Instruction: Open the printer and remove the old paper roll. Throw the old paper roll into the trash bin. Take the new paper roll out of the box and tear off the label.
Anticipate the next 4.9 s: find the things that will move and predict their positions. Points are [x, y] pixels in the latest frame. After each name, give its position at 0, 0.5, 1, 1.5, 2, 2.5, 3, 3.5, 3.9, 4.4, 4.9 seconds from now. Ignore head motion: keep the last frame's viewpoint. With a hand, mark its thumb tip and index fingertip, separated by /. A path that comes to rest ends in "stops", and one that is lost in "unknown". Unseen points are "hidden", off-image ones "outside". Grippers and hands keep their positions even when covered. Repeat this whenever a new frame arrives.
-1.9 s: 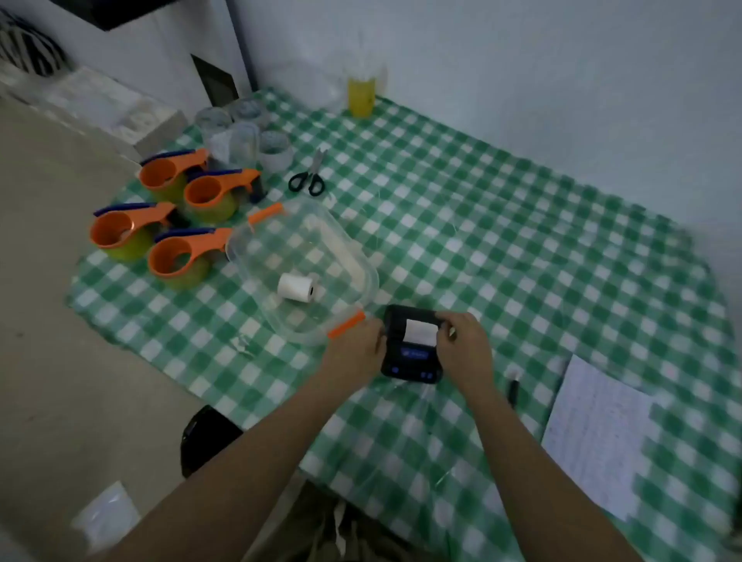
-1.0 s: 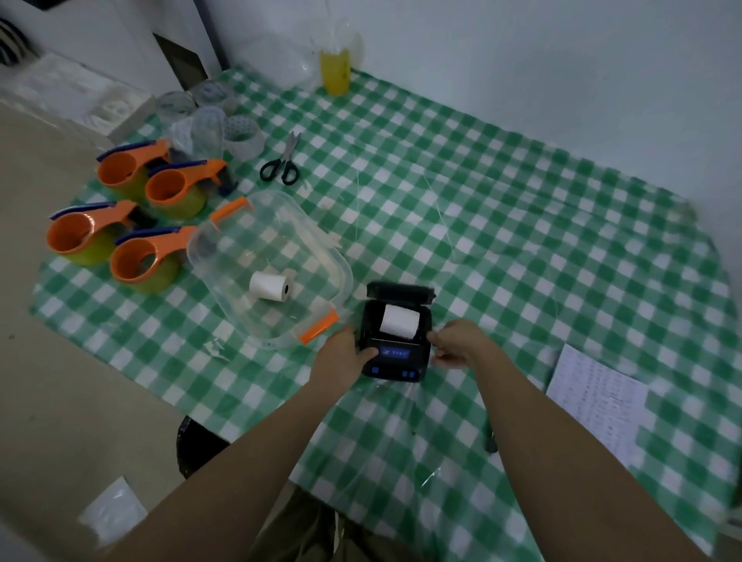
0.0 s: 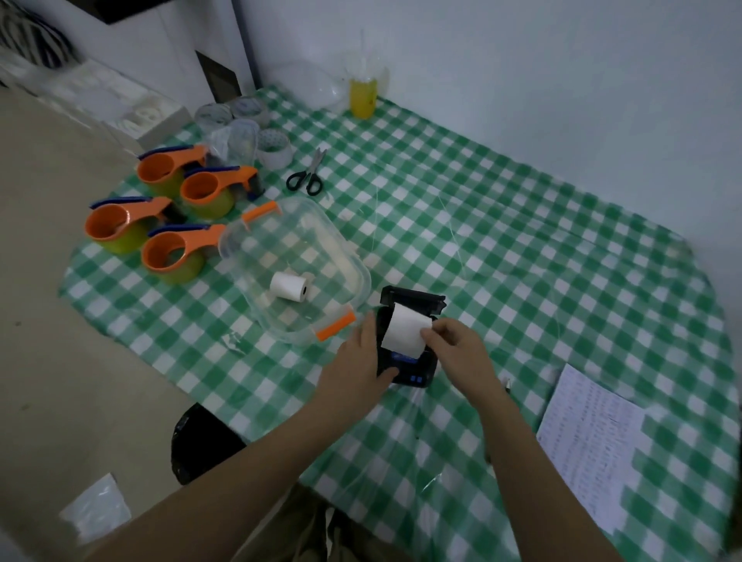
thin, nearly used-up paper roll: [406, 331] [250, 364] [167, 441] [164, 428] [164, 428] hidden hidden hidden hidden hidden hidden
full white paper roll: [289, 286] [289, 286] [289, 286] [289, 286] [289, 286] [307, 278] [328, 269] [354, 258] [370, 255] [348, 237] [339, 249]
red-bordered white sticker label: hidden hidden hidden hidden hidden hidden hidden [356, 253] [362, 256] [353, 245] [338, 245]
left hand: [397, 367]/[374, 310] [235, 382]/[233, 379] [45, 521]/[39, 506] [47, 524]/[53, 514] [127, 401]/[139, 398] [295, 276]/[282, 267] [303, 286]/[290, 273] [354, 282]/[346, 228] [352, 238]/[360, 225] [341, 235]/[344, 209] [332, 208]/[323, 234]
right hand: [423, 328]/[422, 339] [221, 394]/[218, 347] [127, 452]/[129, 460] [123, 452]/[128, 444] [191, 381]/[190, 376] [327, 284]/[321, 282] [364, 268]/[354, 267] [349, 261]/[349, 248] [356, 272]/[363, 233] [355, 245]/[354, 236] [339, 257]/[341, 234]

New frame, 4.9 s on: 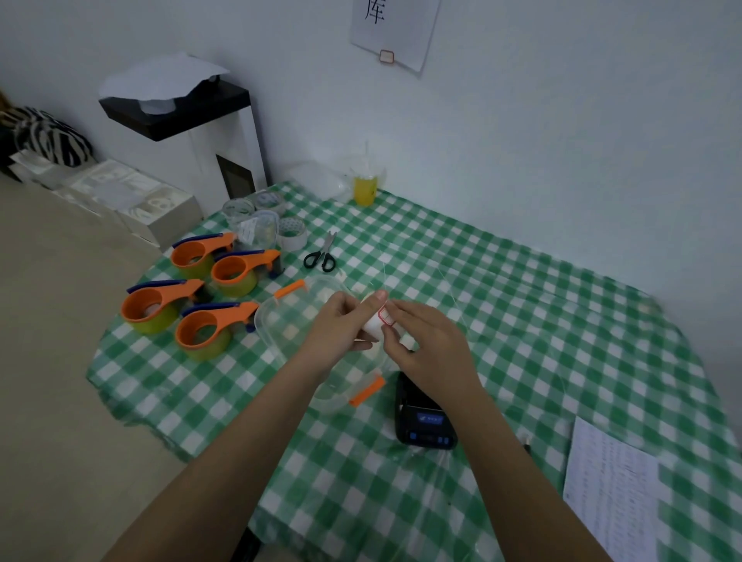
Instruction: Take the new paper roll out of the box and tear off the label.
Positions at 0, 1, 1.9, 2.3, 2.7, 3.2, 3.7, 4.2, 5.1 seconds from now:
full white paper roll: [376, 320] [383, 322] [388, 323] [390, 318] [393, 315] [398, 315] [383, 302] [401, 301] [427, 359]
red-bordered white sticker label: [385, 316] [389, 307] [393, 305] [393, 300] [399, 298] [392, 311] [386, 324] [380, 336] [387, 378]
left hand: [383, 288]/[370, 308] [393, 282]/[363, 309] [394, 284]/[367, 310] [384, 288]/[379, 303] [385, 289]/[391, 297] [385, 290]/[388, 298] [379, 280]/[367, 289] [400, 280]/[390, 287] [427, 344]/[421, 330]
right hand: [388, 326]/[386, 307] [392, 320]/[391, 307] [402, 306]/[395, 308] [404, 306]/[398, 306] [408, 300]/[402, 300] [425, 293]/[419, 293] [433, 297]/[431, 302] [426, 328]/[411, 324] [454, 360]/[450, 346]

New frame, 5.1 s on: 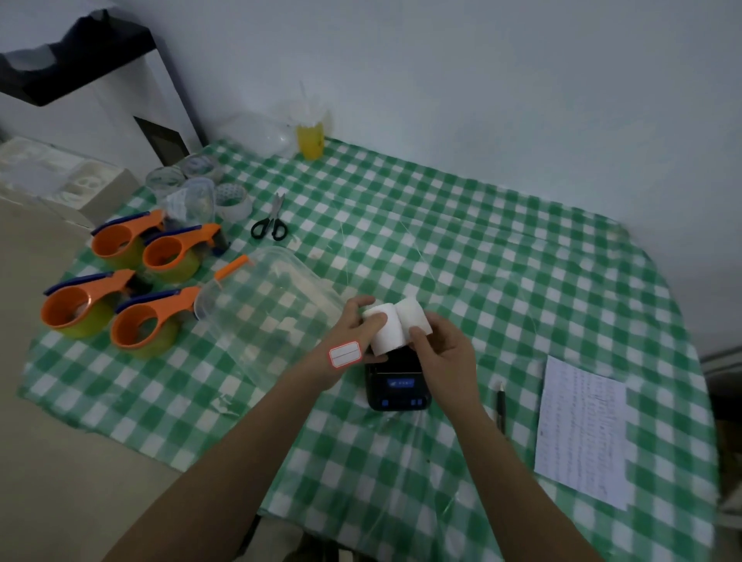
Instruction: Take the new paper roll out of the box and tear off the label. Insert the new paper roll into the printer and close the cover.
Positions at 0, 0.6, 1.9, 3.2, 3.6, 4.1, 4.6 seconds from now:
full white paper roll: [388, 327] [393, 342] [397, 357] hidden hidden hidden hidden
left hand: [383, 313]/[377, 297] [401, 331]/[402, 335] [376, 346]/[392, 328] [379, 373]/[388, 348] [385, 385]/[389, 347] [383, 379]/[390, 347] [382, 379]/[390, 350]
right hand: [413, 327]/[408, 313] [407, 357]/[406, 350] [412, 362]/[414, 369] [410, 374]/[410, 376] [408, 371]/[410, 372] [407, 370]/[410, 371] [407, 380]/[413, 381]

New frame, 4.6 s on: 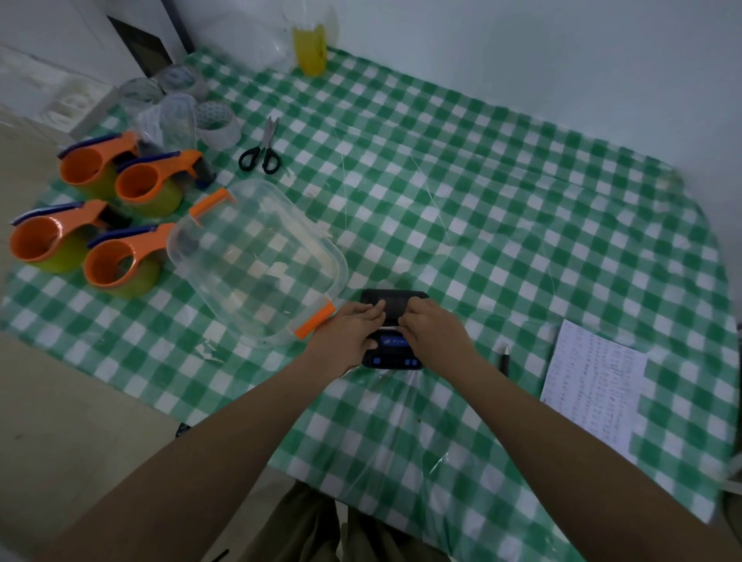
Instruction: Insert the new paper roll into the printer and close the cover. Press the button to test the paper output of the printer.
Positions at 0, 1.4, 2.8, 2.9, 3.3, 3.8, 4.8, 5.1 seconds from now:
left hand: [375, 336]/[386, 305] [382, 365]/[361, 334] stops
right hand: [403, 338]/[408, 339] [422, 354]/[427, 319] stops

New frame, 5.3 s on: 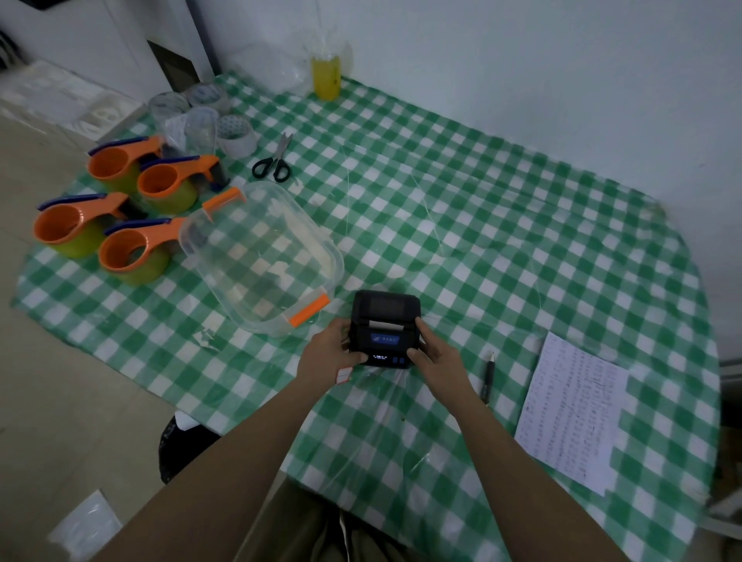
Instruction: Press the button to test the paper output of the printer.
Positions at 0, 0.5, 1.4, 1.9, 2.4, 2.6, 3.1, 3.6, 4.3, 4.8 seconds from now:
left hand: [371, 360]/[355, 332] [358, 358]/[353, 329] stops

